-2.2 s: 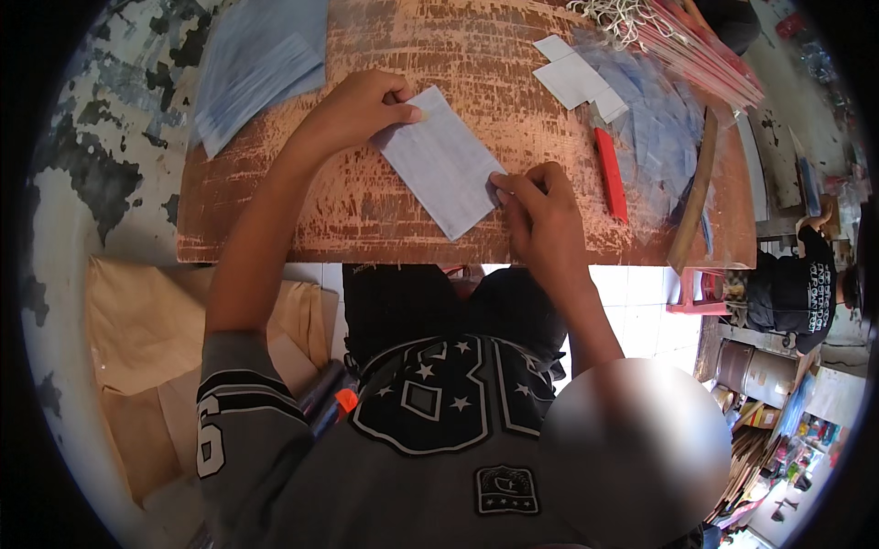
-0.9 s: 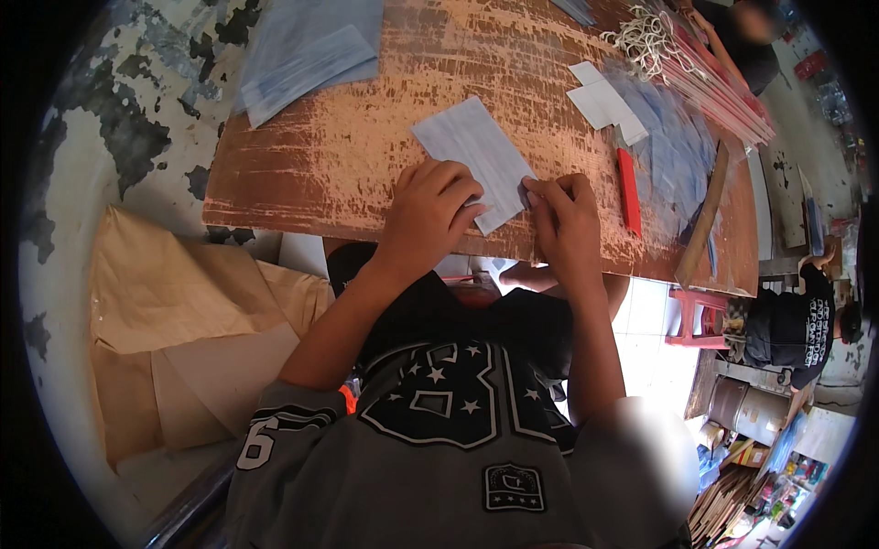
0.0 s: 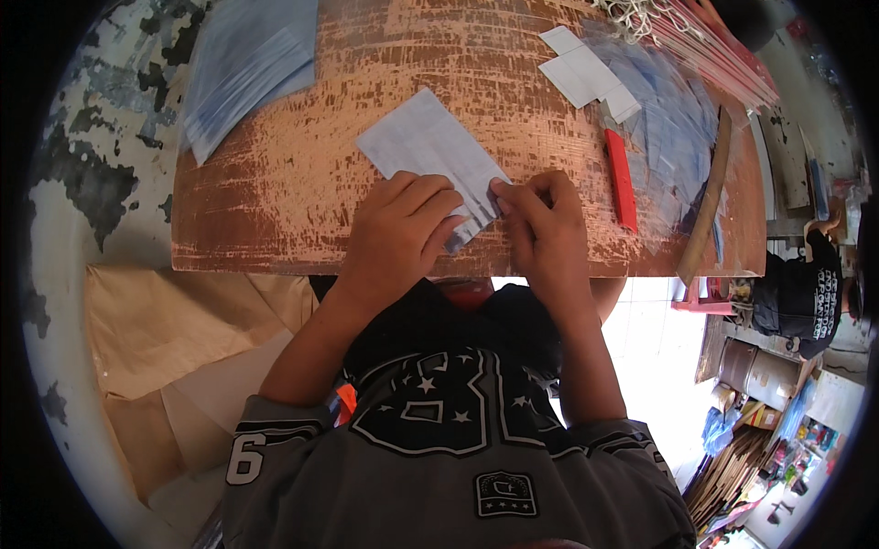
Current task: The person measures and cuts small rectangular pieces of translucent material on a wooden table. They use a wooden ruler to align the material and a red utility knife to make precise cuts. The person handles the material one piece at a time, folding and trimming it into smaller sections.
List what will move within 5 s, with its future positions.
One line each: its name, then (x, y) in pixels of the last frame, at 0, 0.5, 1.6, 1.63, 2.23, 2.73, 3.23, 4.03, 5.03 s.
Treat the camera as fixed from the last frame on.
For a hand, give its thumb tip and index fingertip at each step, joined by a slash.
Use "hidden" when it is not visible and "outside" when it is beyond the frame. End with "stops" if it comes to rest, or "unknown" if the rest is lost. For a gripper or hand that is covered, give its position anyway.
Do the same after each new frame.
long brown ruler: (713, 194) (713, 194) (737, 187) (740, 183) (496, 136) (459, 155) (453, 158) (460, 167) (459, 177)
translucent sheet on white paper template: (434, 162) (439, 156) (439, 163) (440, 164) (431, 167) (419, 182) (420, 172) (513, 175) (513, 175)
left hand: (458, 225)/(455, 201) (455, 225)/(456, 203) (455, 225)/(456, 205) (455, 224)/(456, 205) (450, 231)/(456, 206) (452, 245)/(448, 211) (444, 257)/(446, 219) (455, 212)/(469, 147) (413, 228)/(474, 146)
right hand: (507, 211)/(501, 188) (616, 205)/(621, 178) (699, 265)/(733, 244) (696, 267)/(732, 246) (557, 288)/(581, 230) (531, 284)/(537, 230) (527, 285)/(528, 232) (518, 288)/(520, 232) (507, 296)/(510, 238)

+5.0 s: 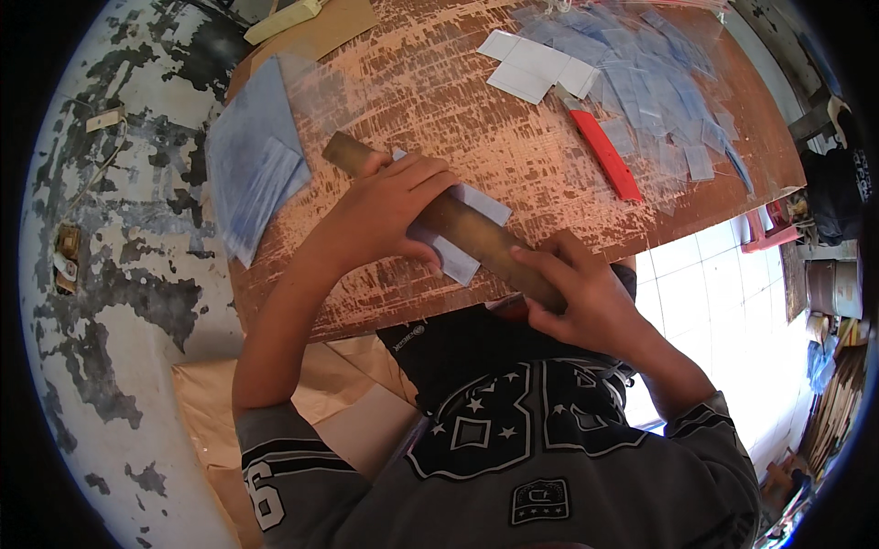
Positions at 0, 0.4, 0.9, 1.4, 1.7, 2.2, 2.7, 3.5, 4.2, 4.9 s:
long brown ruler: (445, 217) (433, 227) (429, 228) (434, 234) (438, 238) (433, 232) (432, 224) (431, 221) (439, 230) (438, 231)
translucent sheet on white paper template: (471, 207) (471, 207) (471, 207) (471, 207) (471, 207) (414, 205) (407, 212) (406, 218) (414, 214) (416, 210)
left hand: (432, 270)/(456, 181) (430, 268)/(454, 182) (427, 268)/(455, 183) (429, 275)/(452, 183) (417, 219)/(398, 168) (381, 231)/(359, 214) (389, 230)/(362, 215) (393, 224)/(365, 217) stops
right hand: (534, 305)/(516, 253) (519, 307)/(499, 258) (518, 307)/(496, 260) (516, 299)/(510, 256) (519, 224)/(519, 209) (512, 205)/(519, 202) (521, 202)/(526, 198) (523, 198)/(529, 196) (513, 203)/(520, 200) (537, 222)/(499, 210)

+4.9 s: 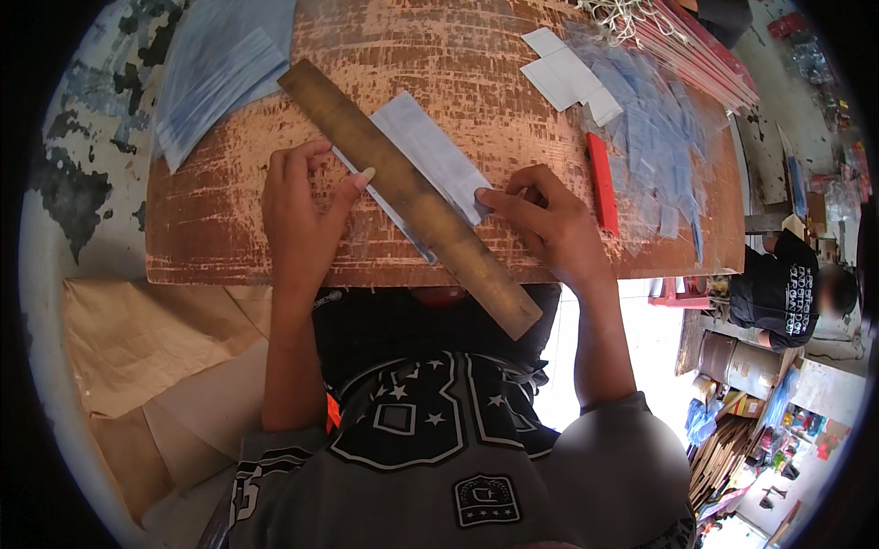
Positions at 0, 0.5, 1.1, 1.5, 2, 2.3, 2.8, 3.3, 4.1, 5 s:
translucent sheet on white paper template: (429, 165) (427, 166) (429, 170) (432, 171) (427, 170) (426, 169) (423, 173) (425, 177) (440, 175) (410, 162)
left hand: (368, 177)/(329, 148) (367, 176)/(329, 149) (367, 176)/(328, 148) (363, 176)/(329, 148) (364, 175)/(329, 149) (369, 176)/(329, 153) (369, 184)/(351, 172) (380, 181)/(365, 171) (389, 204)/(359, 179) (400, 216)/(372, 189)
right hand: (511, 219)/(484, 196) (513, 220)/(482, 200) (504, 214)/(493, 184) (498, 215)/(494, 187) (497, 219)/(495, 187) (498, 216)/(495, 186) (497, 215)/(494, 189) (502, 208)/(496, 185) (492, 213)/(490, 191) (476, 304)/(494, 247)

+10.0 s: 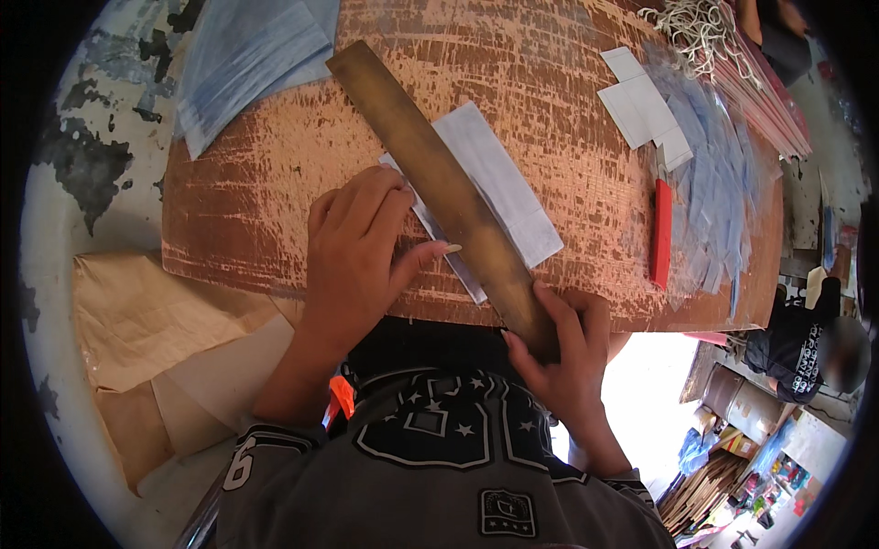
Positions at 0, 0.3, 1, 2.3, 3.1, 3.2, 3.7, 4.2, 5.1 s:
long brown ruler: (448, 194) (444, 195) hidden (450, 199) (463, 218) (464, 221) (463, 219) (494, 233) (486, 229)
translucent sheet on white paper template: (489, 191) (487, 192) hidden (489, 193) (490, 190) (489, 190) (487, 192) (511, 194) (506, 196)

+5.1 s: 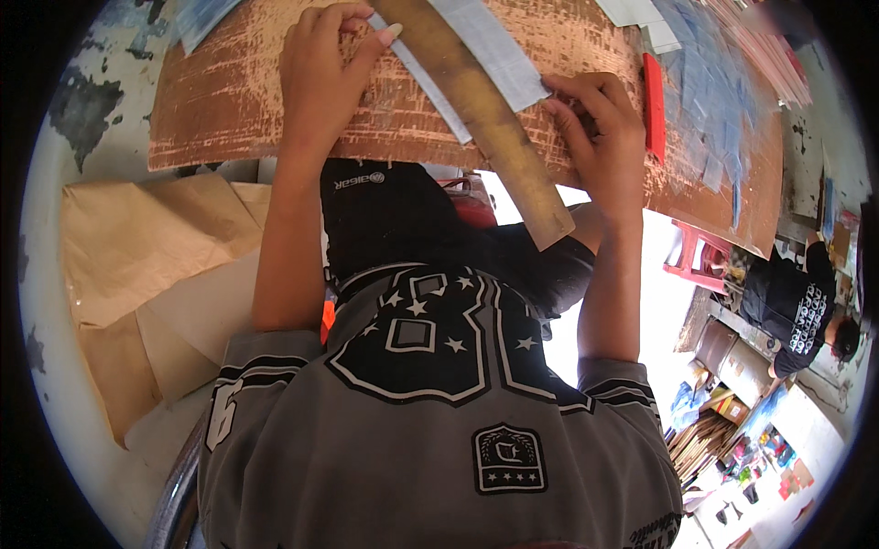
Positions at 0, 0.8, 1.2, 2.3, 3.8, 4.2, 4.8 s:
long brown ruler: (472, 93) (451, 77) (451, 70) (427, 67) (434, 69) stops
translucent sheet on white paper template: (492, 58) (475, 53) stops
left hand: (394, 34)/(369, 13) (398, 40)/(367, 20) (416, 59)/(390, 18) (429, 84)/(403, 26) stops
right hand: (554, 106)/(550, 80) (549, 114)/(551, 90) (548, 117)/(555, 91) (494, 204)/(522, 137) (493, 204)/(523, 136) (493, 201)/(522, 135) (497, 198)/(524, 133)

